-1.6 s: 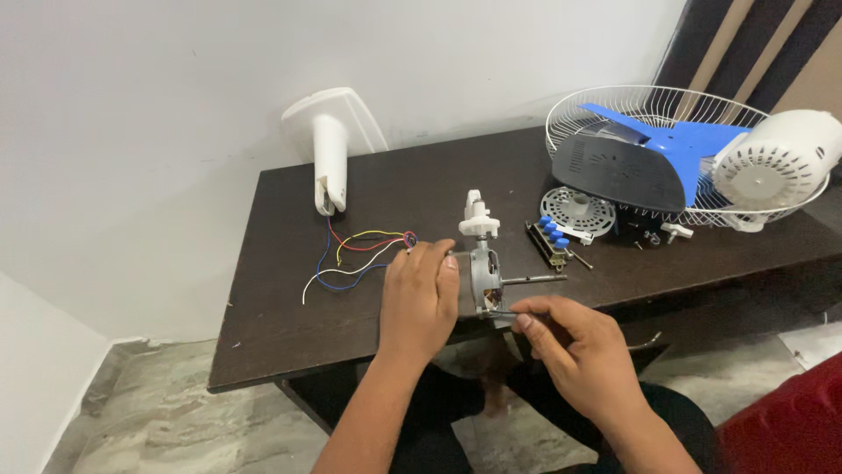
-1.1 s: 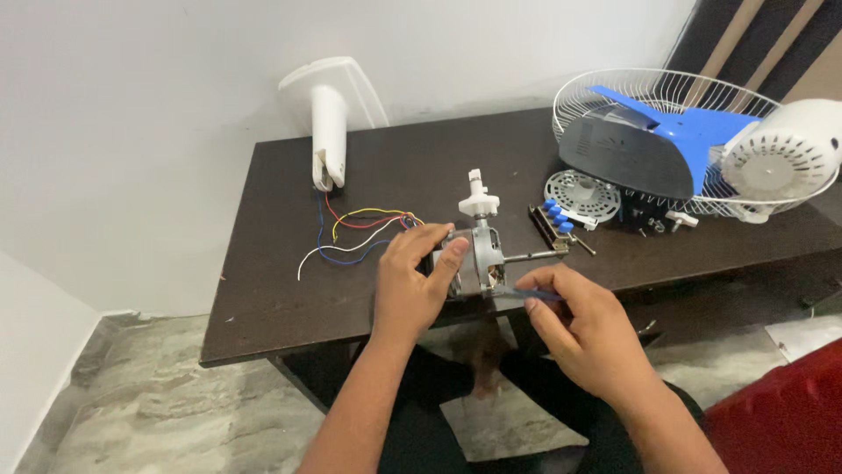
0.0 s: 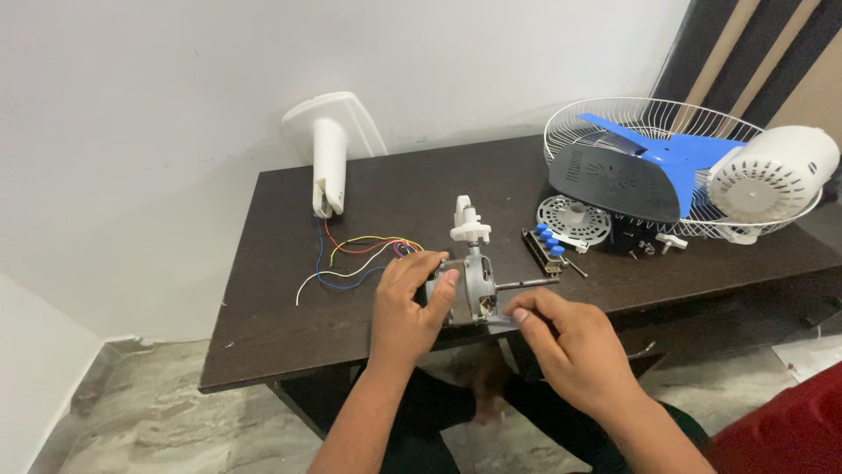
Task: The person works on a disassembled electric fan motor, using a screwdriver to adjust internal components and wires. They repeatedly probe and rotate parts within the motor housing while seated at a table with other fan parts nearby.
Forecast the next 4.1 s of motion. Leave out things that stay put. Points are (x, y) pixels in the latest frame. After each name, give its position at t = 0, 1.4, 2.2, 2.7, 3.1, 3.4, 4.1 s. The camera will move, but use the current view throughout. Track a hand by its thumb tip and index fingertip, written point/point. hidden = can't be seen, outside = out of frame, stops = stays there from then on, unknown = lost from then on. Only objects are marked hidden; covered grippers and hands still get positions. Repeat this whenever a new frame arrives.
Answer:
small blue screwdriver: (516, 317) (507, 321) (516, 316) (522, 320) (508, 319) (494, 324) (492, 325)
right hand: (520, 314)/(515, 309) (512, 320)/(506, 324) (508, 319)/(508, 316) (505, 324)/(506, 317) (501, 323)/(497, 325) (502, 336)/(494, 320) (496, 338)/(491, 328)

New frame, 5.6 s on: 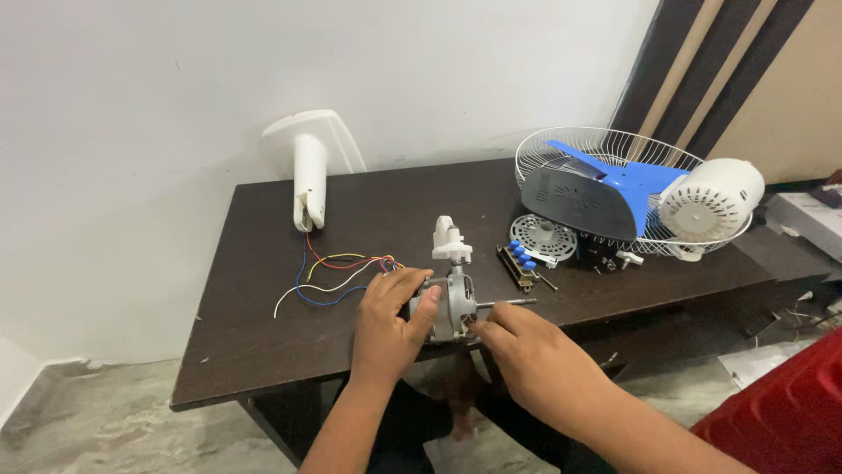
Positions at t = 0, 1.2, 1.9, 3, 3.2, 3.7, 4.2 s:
right hand: (496, 350)/(475, 327) (493, 354)/(474, 328) (488, 356)/(477, 330) (477, 337)/(478, 343) (482, 335)/(475, 341) (484, 347)/(486, 333) (488, 347)/(475, 328)

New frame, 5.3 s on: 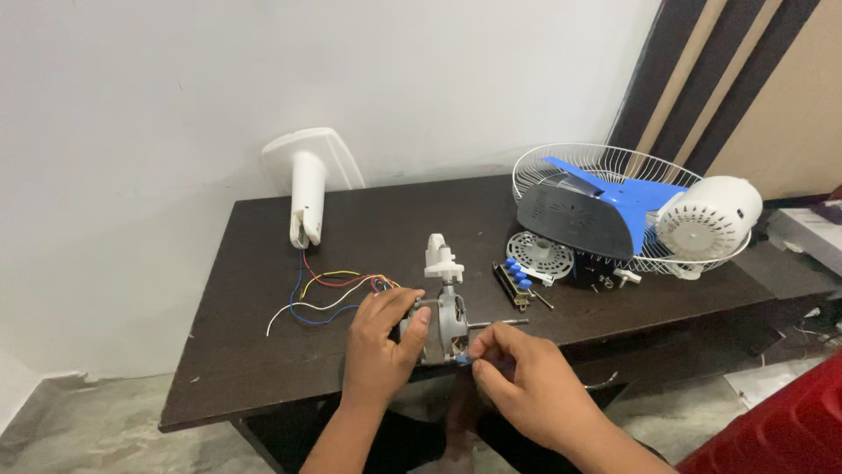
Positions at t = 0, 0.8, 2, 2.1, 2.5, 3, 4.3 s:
right hand: (479, 365)/(477, 362) (482, 373)/(465, 350) (472, 367)/(460, 350) (471, 367)/(459, 350) (468, 355)/(461, 359) (471, 359)/(462, 348) (478, 359)/(478, 347)

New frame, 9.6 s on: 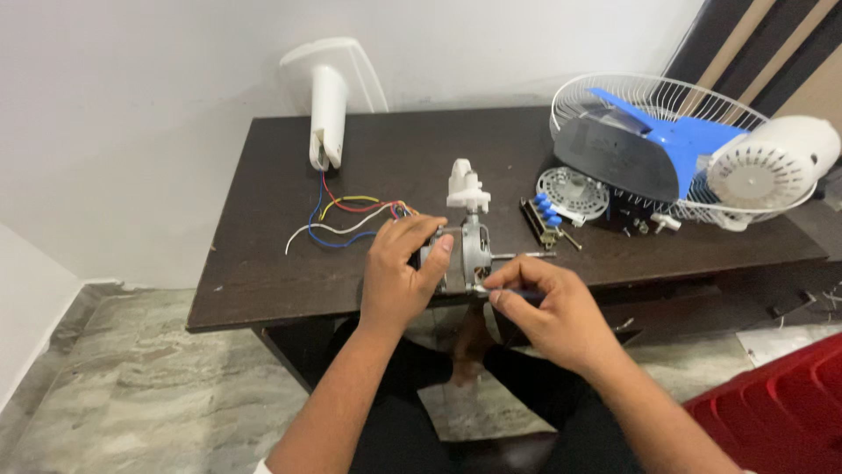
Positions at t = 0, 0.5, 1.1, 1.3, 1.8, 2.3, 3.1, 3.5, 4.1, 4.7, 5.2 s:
small blue screwdriver: (508, 291) (507, 296) (491, 291) (501, 289) (488, 294) (482, 298) (474, 292) (481, 301) (528, 290) (503, 265) (511, 254)
left hand: (448, 242)/(441, 224) (448, 243)/(442, 227) (448, 244)/(443, 226) (446, 244)/(442, 225) (450, 246)/(444, 227) (449, 243)/(441, 228) (449, 247)/(441, 222) (450, 250)/(444, 226) (454, 239)/(443, 224) (488, 282)/(450, 190) (483, 278)/(462, 202)
right hand: (495, 297)/(491, 292) (493, 306)/(489, 290) (490, 296)/(489, 287) (486, 293)/(487, 295) (492, 295)/(490, 296) (493, 302)/(493, 289) (480, 286)/(473, 302) (486, 302)/(477, 314) (538, 296)/(533, 289) (506, 266)/(497, 251) (513, 261)/(509, 251)

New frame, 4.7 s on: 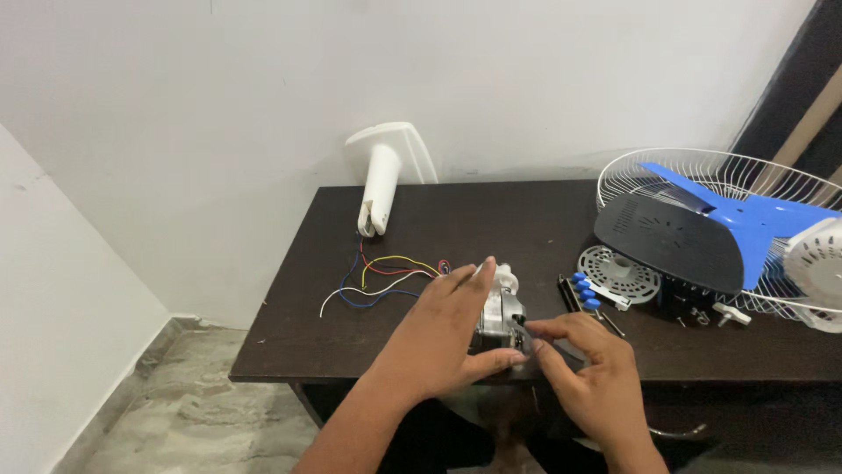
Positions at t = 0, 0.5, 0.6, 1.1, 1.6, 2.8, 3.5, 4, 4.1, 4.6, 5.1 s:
small blue screwdriver: (537, 341) (546, 330) (540, 325) (532, 337) (529, 340) (524, 356) (505, 375) (522, 384) (511, 377) (506, 378) (512, 388)
left hand: (517, 358)/(485, 262) (515, 352)/(499, 272) (512, 356)/(501, 275) (498, 368)/(496, 285) (500, 369)/(497, 281) (503, 377)/(498, 285) (499, 379)/(509, 303) (492, 378)/(502, 302) (493, 378)/(503, 304) (496, 374)/(499, 303) (493, 380)/(496, 305)
right hand: (539, 343)/(531, 326) (548, 338)/(545, 327) (545, 337)/(542, 326) (534, 343)/(533, 331) (534, 358)/(527, 340) (528, 363)/(524, 348) (521, 377)/(508, 386) (514, 389)/(519, 380) (515, 393)/(518, 384) (524, 376)/(508, 386) (519, 402)/(517, 387)

